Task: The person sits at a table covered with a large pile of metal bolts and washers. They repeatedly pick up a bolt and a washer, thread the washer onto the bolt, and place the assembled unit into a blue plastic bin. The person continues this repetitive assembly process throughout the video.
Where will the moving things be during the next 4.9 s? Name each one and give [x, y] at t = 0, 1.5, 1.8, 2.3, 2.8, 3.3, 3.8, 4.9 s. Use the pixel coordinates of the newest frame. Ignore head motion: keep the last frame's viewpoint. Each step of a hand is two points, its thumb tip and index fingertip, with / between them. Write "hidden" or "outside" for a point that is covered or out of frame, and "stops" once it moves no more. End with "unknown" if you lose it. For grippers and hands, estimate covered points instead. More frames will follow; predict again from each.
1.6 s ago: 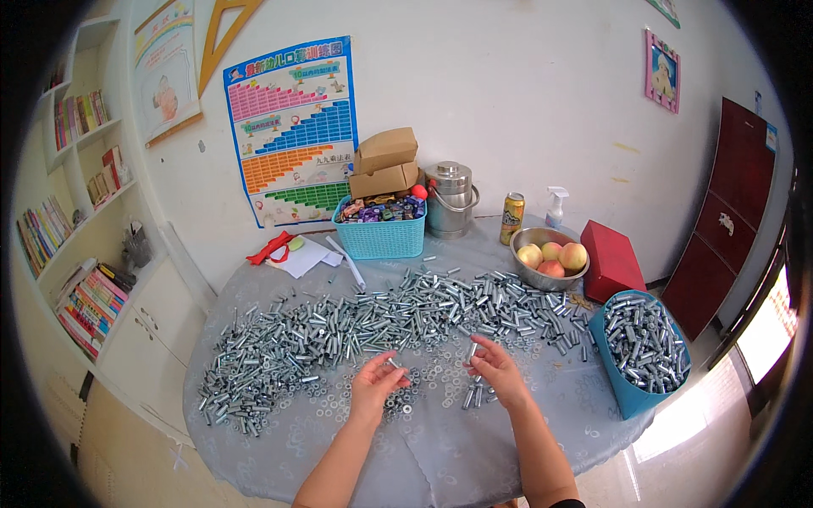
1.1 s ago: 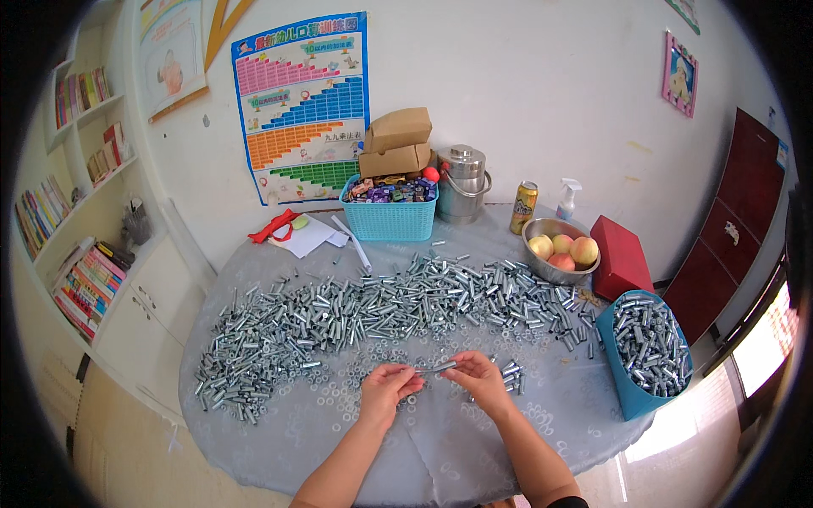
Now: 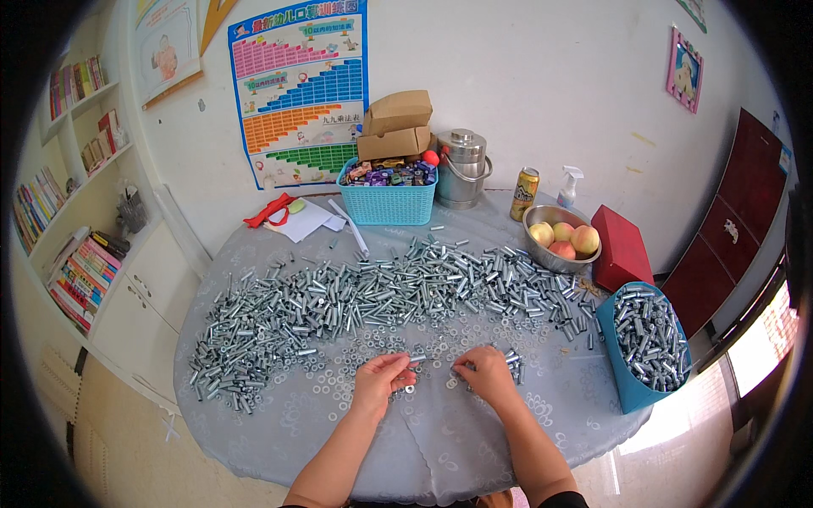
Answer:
metal bolt: [414, 359] [407, 362] [418, 364] [410, 364] [413, 367] [426, 370] [415, 358] [490, 356]
metal sleeve: [417, 358] [407, 362] [418, 364] [410, 364] [413, 367] [426, 370] [415, 358] [490, 356]
hex nut: hidden hidden hidden hidden [441, 354] [442, 369] [424, 356] hidden
right hand: [458, 369]/[459, 364] [434, 372]/[438, 365] [441, 359]/[439, 356] [438, 359]/[436, 347] [442, 363]/[442, 349] [443, 362]/[444, 368] [448, 356]/[436, 365] [499, 341]/[502, 343]

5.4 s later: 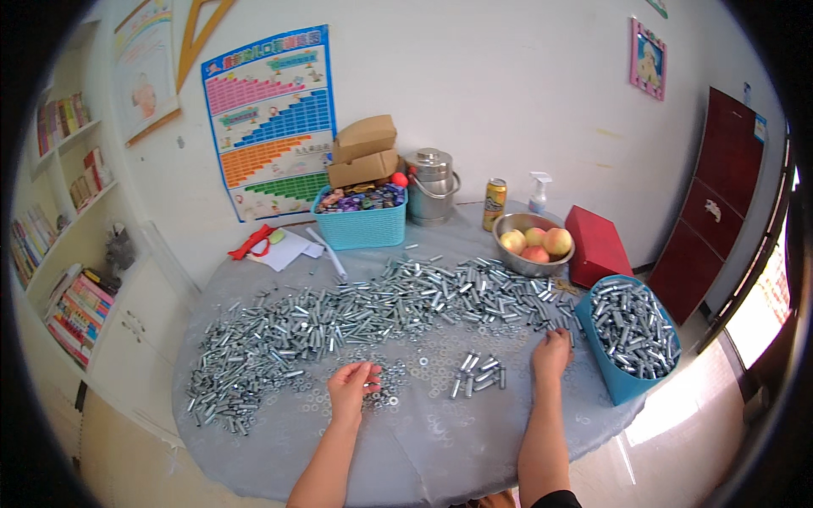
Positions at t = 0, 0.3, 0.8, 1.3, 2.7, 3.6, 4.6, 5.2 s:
metal bolt: hidden hidden hidden [373, 354] [399, 388] [380, 380] [401, 381] [383, 372]
metal sleeve: hidden hidden [527, 338] [459, 342] [408, 391] [381, 380] [402, 381] [383, 372]
left hand: [367, 365]/[371, 365] [355, 345]/[356, 344] [349, 332]/[347, 331] [379, 358]/[379, 357] [394, 380]/[402, 379] [373, 372]/[385, 376] [393, 381]/[398, 380] [376, 374]/[381, 373]
right hand: [545, 342]/[547, 336] [544, 341]/[547, 335] [526, 340]/[529, 338] [465, 346]/[462, 329] [402, 397]/[403, 384] [412, 399]/[407, 385] [415, 379]/[412, 372] [413, 387]/[413, 381]

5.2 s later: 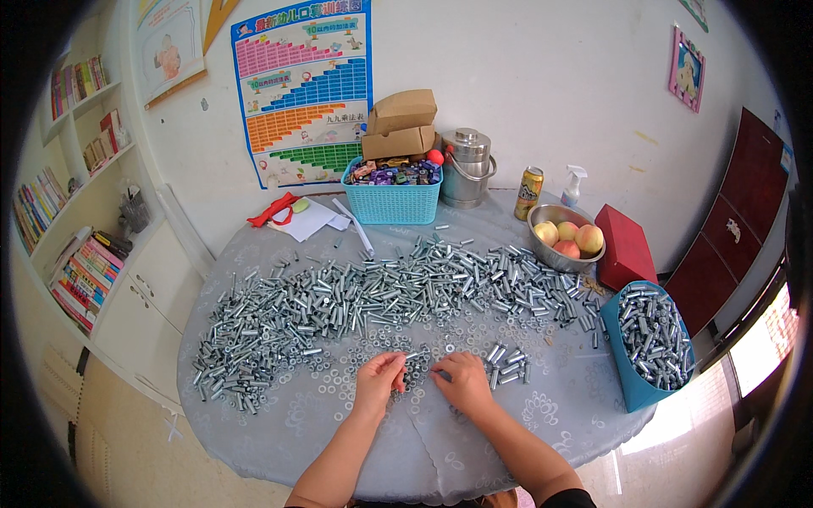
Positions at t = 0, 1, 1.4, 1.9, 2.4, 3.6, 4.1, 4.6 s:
metal bolt: [408, 357] [413, 358] [406, 356] [418, 359] [433, 370] [480, 362] hidden hidden
metal sleeve: [408, 357] [413, 358] [406, 356] [417, 361] [433, 370] [480, 362] hidden hidden
left hand: [401, 358]/[406, 357] [403, 358]/[407, 368] [399, 355]/[403, 362] [406, 359]/[410, 370] [423, 369]/[426, 372] [418, 365]/[424, 361] [401, 349]/[408, 347] [369, 337]/[369, 333]
right hand: [436, 374]/[437, 368] [433, 370]/[431, 361] [423, 382]/[422, 373] [440, 366]/[442, 355] [445, 364]/[446, 376] [488, 349]/[489, 349] [560, 328]/[572, 314] [553, 332]/[558, 314]

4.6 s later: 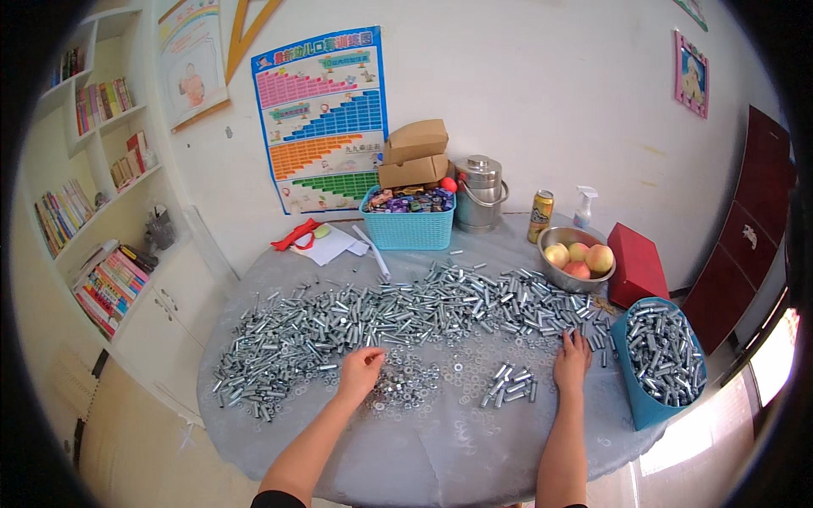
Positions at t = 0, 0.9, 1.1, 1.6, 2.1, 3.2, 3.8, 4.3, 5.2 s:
metal bolt: hidden [386, 344] [420, 368] [435, 386] [433, 389] [435, 390] [434, 388] [408, 381] [428, 386]
metal sleeve: hidden [527, 338] [507, 345] [458, 371] [443, 385] [438, 389] [434, 388] [408, 381] [427, 387]
left hand: [380, 356]/[380, 352] [390, 351]/[388, 353] [418, 376]/[417, 375] [426, 392]/[426, 391] [428, 392]/[434, 385] [425, 392]/[430, 389] [421, 391]/[427, 390] [403, 376]/[409, 378] [414, 387]/[420, 390]
right hand: [561, 351]/[566, 333] [533, 341]/[534, 328] [512, 350]/[511, 335] [464, 375]/[469, 362] [445, 392]/[450, 380] [457, 386]/[458, 381] [453, 380]/[449, 377] [442, 397]/[441, 389] [445, 382]/[443, 380]

